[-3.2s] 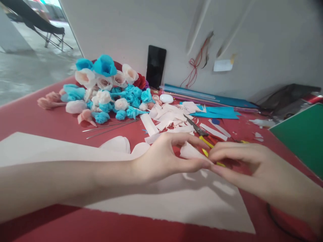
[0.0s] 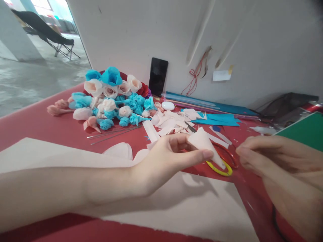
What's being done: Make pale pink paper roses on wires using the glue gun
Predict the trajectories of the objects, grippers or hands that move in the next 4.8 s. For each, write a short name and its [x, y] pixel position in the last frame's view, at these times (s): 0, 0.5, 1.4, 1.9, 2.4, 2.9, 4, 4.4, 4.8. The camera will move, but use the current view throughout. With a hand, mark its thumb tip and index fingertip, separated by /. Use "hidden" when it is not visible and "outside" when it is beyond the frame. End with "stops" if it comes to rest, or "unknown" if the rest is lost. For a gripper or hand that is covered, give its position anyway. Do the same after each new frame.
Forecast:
pale pink paper rose on wire: [204, 144] [205, 148] [208, 153] [208, 154] [207, 153] [209, 153] [207, 148] [207, 146] [204, 141]
left hand: [219, 152]/[206, 159] [217, 157]/[206, 163] [222, 166]/[208, 169] [223, 164]/[209, 169] [222, 164]/[209, 167] [222, 164]/[215, 163] [217, 156]/[223, 168] [217, 155]/[215, 160] [223, 162]/[225, 163]

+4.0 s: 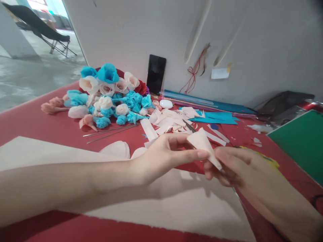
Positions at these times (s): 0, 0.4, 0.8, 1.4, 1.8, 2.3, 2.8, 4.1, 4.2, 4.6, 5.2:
pale pink paper rose on wire: [203, 145] [203, 143] [201, 137] [197, 141] [199, 146] [200, 132] [202, 130] [185, 134] [182, 142] [178, 152] [178, 152]
pale pink paper petal: [139, 153] [139, 153] [139, 153] [139, 153] [139, 153] [139, 153] [139, 153] [139, 153] [139, 153] [142, 157] [144, 158]
left hand: [212, 153]/[219, 164] [213, 152]/[211, 157] [218, 158]/[221, 160] [220, 161]/[212, 160] [212, 165]/[208, 158] [191, 105]/[196, 110] [171, 110]/[162, 122] [156, 115]/[160, 116] unknown
right hand: [211, 149]/[204, 172] [220, 142]/[224, 166] [210, 161]/[206, 174] [213, 162]/[207, 162] [214, 160]/[205, 157] [212, 147]/[203, 146] [210, 144]/[203, 143] [183, 138]/[183, 147] [183, 150]/[183, 158] [180, 163]/[182, 171] [181, 164]/[182, 173]

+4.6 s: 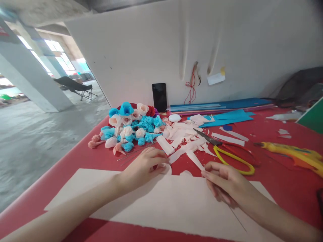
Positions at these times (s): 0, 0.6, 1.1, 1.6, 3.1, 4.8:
pale pink paper rose on wire: [195, 160] [196, 161] [199, 159] [234, 167] [234, 151] [224, 144]
pale pink paper petal: [165, 169] [166, 169] [166, 168] [206, 153] [213, 156] [210, 148]
left hand: [165, 166]/[169, 165] [163, 166]/[167, 170] [161, 162]/[163, 165] [203, 141]/[207, 139] [239, 167]/[250, 181] [219, 153]/[235, 156]
right hand: [199, 170]/[204, 178] [200, 171]/[204, 180] [202, 169]/[206, 177] [219, 171]/[220, 172] [219, 170]/[229, 179] [228, 163]/[230, 176]

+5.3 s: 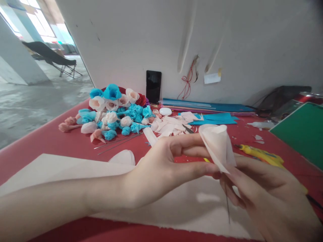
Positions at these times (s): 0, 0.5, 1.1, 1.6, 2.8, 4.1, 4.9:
pale pink paper rose on wire: [218, 147] [214, 150] [210, 147] [212, 149] [205, 156] [198, 180] [199, 181]
pale pink paper petal: [225, 155] [223, 159] [219, 155] [221, 157] [219, 160] [211, 181] [212, 183]
left hand: [224, 169]/[237, 152] [222, 176]/[223, 167] [221, 169]/[220, 164] [219, 177]/[220, 165] [203, 176]/[214, 153] [207, 184]/[215, 176] [208, 180]/[212, 183]
right hand: [215, 170]/[211, 175] [215, 174]/[213, 189] [220, 168]/[220, 190] [218, 173]/[232, 197] [220, 173]/[217, 175] [231, 182]/[235, 198] [233, 182]/[231, 185]

